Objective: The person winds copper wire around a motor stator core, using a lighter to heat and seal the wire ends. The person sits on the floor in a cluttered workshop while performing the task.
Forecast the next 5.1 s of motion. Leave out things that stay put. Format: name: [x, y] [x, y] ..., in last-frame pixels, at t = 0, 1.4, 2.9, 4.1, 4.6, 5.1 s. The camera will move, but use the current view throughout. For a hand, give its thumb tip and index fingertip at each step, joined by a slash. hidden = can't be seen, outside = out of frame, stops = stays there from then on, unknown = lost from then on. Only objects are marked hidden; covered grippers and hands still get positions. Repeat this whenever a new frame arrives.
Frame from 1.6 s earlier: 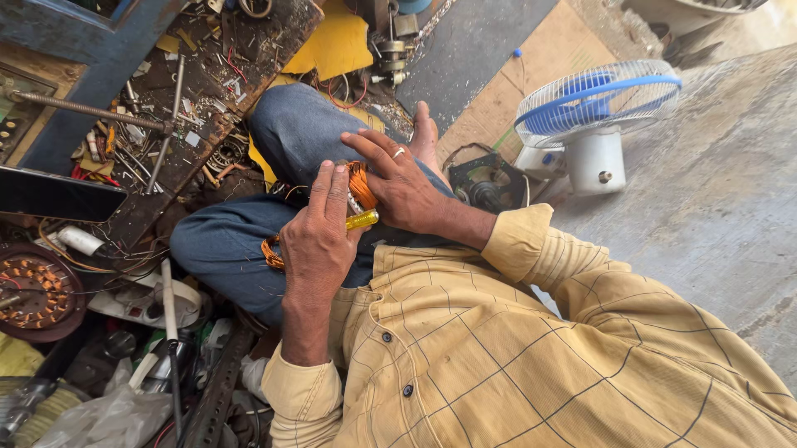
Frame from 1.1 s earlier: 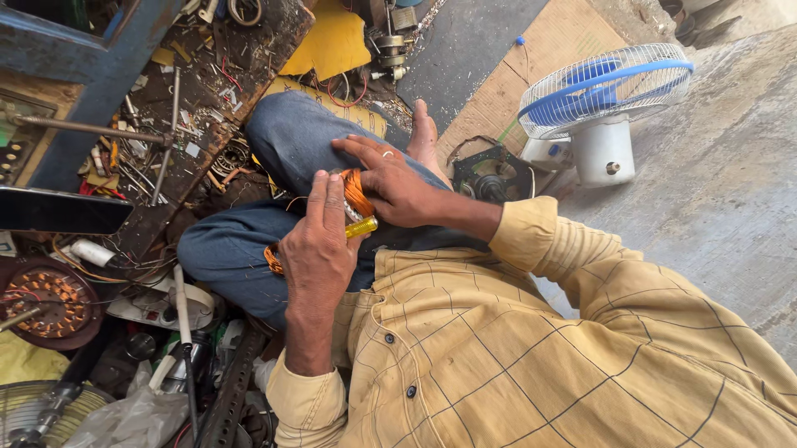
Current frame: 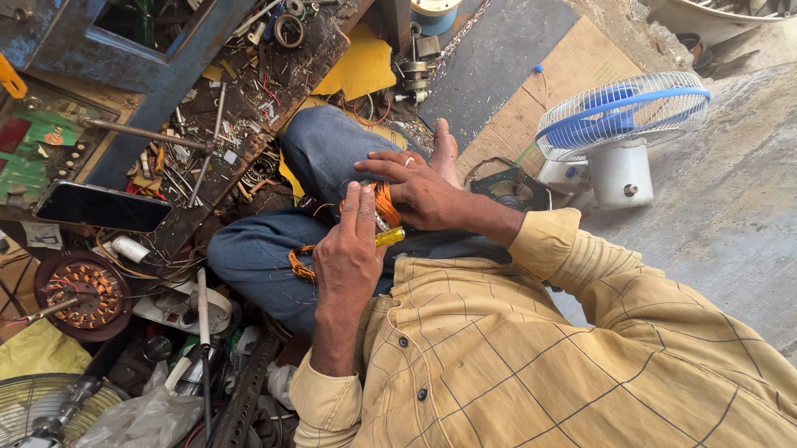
yellow-handled screwdriver: [389, 236] [394, 236] [379, 234] stops
right hand: [389, 218]/[369, 203] [387, 214]/[372, 208] [400, 206]/[399, 198] [405, 196]/[402, 173] [402, 215]/[396, 201] [405, 214]/[406, 207]

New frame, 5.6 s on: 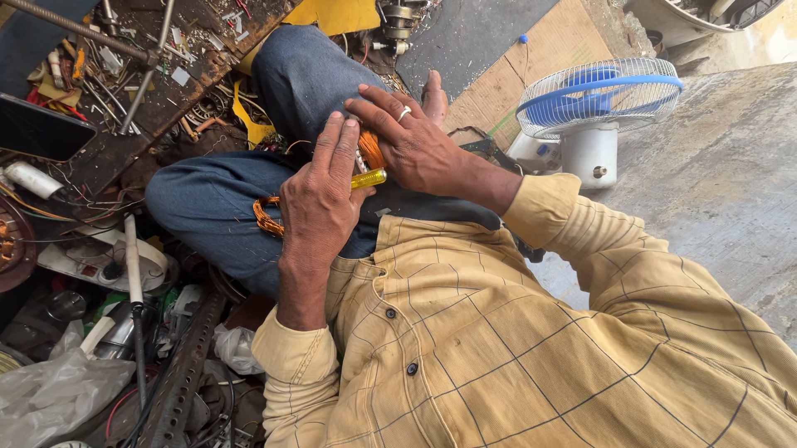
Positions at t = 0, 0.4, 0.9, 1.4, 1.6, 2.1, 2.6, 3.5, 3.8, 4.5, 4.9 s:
yellow-handled screwdriver: [367, 179] [366, 178] [370, 182] [372, 181] [374, 185] [371, 187] [366, 186] [379, 192] [386, 191] stops
left hand: [372, 194]/[351, 122] [371, 194]/[348, 122] [374, 193]/[350, 124] [374, 195]/[351, 124] [375, 193]/[355, 125] [377, 196]/[353, 130] [377, 197]/[352, 129] [385, 200]/[361, 132] stops
right hand: [379, 138]/[355, 107] [385, 147]/[376, 139] [370, 168]/[362, 138] [379, 172]/[367, 153] [377, 168]/[384, 155] [384, 160]/[390, 155] [378, 168]/[377, 148] [383, 161]/[374, 150] [395, 159]/[384, 154] [379, 165]/[373, 149] [379, 153]/[367, 154]

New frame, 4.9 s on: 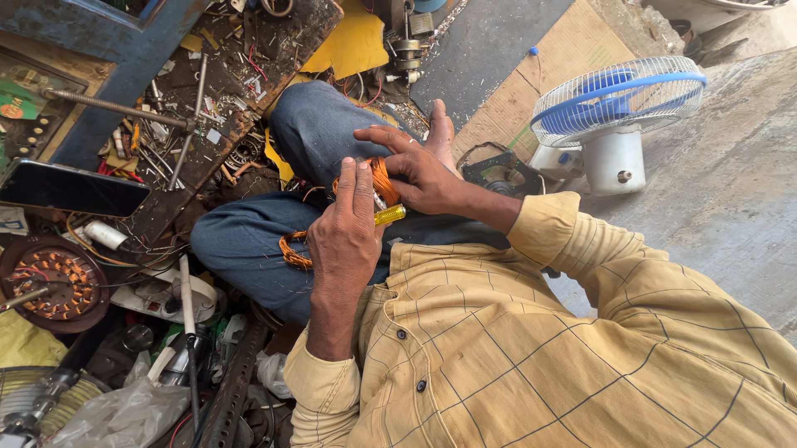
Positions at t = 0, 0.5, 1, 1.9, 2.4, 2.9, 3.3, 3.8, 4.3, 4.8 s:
motor stator with copper windings: [380, 183] [382, 187] [374, 190] [377, 188] [378, 193] [379, 193] [371, 190] [368, 189] [367, 195] [363, 200]
yellow-handled screwdriver: [389, 215] [390, 219] [385, 221] [389, 226] [389, 227] [392, 227] [386, 226] [376, 223] [319, 211] [324, 217]
left hand: [382, 222]/[361, 164] [378, 220]/[361, 167] [379, 226]/[356, 171] [367, 219]/[356, 172] [375, 227]/[361, 175] [369, 220]/[360, 176] [368, 217]/[357, 174] [387, 230]/[350, 175] [346, 209]/[346, 200] [362, 218]/[337, 194]
right hand: [382, 182]/[371, 184] [386, 194]/[382, 187] [383, 197]/[366, 176] [391, 195]/[383, 190] [392, 197]/[388, 185] [392, 192]/[376, 187] [383, 192]/[376, 194] [380, 194]/[375, 188] [392, 194]/[383, 193] [389, 201]/[383, 191]

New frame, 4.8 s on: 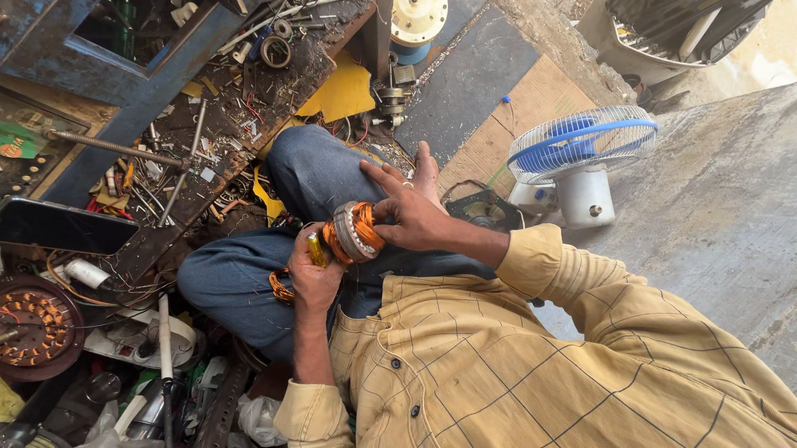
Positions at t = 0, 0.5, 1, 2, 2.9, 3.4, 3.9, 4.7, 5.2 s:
yellow-handled screwdriver: [316, 250] [324, 241] [328, 244] [321, 252] [318, 254] [313, 248] [321, 250] [318, 252] [300, 257]
left hand: [353, 250]/[329, 227] [358, 245]/[345, 234] [364, 242]/[354, 228] [349, 236]/[340, 226] [335, 243]/[330, 236] [335, 240]/[328, 233] [344, 243]/[340, 226] [345, 244]/[339, 229] [331, 253]/[325, 239]
right hand: [379, 233]/[373, 224] [382, 227]/[362, 225] [384, 229]/[362, 224] [359, 277]/[330, 212] [351, 268]/[328, 201] [355, 272]/[327, 209] [357, 278]/[329, 205] [357, 282]/[326, 210] [356, 285]/[322, 211]

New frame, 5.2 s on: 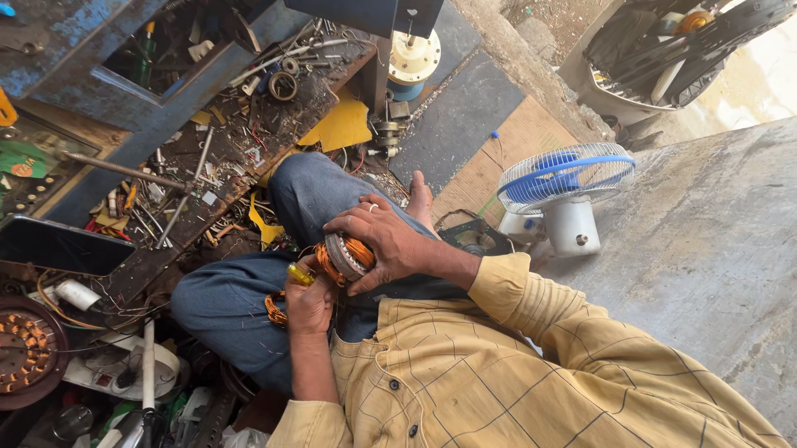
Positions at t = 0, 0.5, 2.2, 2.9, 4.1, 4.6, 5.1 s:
motor stator with copper windings: [345, 258] [356, 228] [372, 224] [377, 222] hidden [386, 222] [382, 222]
yellow-handled screwdriver: [300, 274] [263, 278] [264, 317] [365, 326] [335, 283] [322, 287] [333, 290]
small crumpled copper wire bundle: hidden [299, 257] [321, 283] [398, 287] stops
long looped copper wire coil: [275, 310] [275, 310] [275, 310] [275, 310] [275, 310] [270, 293] [295, 268]
left hand: [331, 271]/[325, 258] [297, 270]/[289, 260] [302, 306]/[293, 289] [377, 306]/[361, 280] [350, 268]/[345, 263] [346, 275]/[343, 275] [348, 274]/[343, 273]
right hand: [356, 301]/[327, 227] [367, 273]/[343, 204] [397, 255]/[358, 192] [403, 246]/[366, 192] unknown

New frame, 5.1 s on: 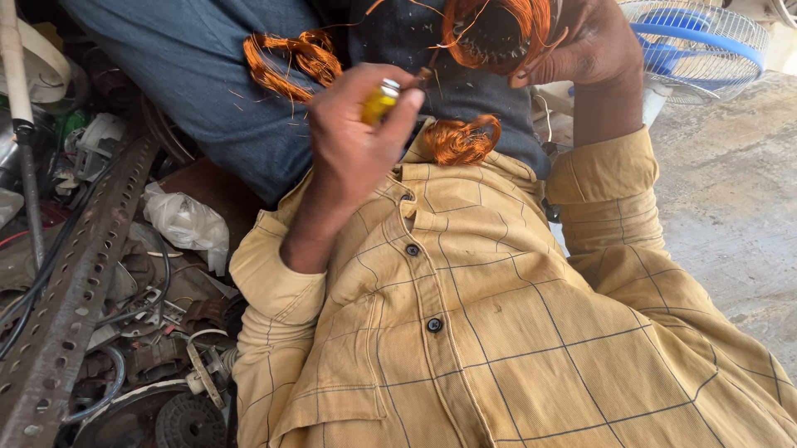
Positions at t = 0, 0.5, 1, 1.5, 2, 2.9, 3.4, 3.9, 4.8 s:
motor stator with copper windings: [497, 27] [499, 27] [511, 16] [464, 72] [466, 62] [471, 42] stops
yellow-handled screwdriver: [380, 102] [370, 130] [371, 114] [336, 140] [330, 139] [352, 130] [432, 137] [446, 126] [416, 185]
small crumpled copper wire bundle: [461, 139] [402, 90] [383, 86] [372, 133] [380, 145] [399, 110] hidden hidden [382, 106]
left hand: [415, 89]/[407, 84] [399, 111]/[392, 108] [398, 114]/[377, 65] [372, 147]/[364, 106] [368, 156]/[366, 114] [388, 114]/[390, 91] [439, 106]/[458, 80] [453, 103]/[470, 63] [437, 172]/[446, 148]
right hand: [521, 76]/outside [525, 74]/outside [537, 73]/outside [482, 62]/outside unknown

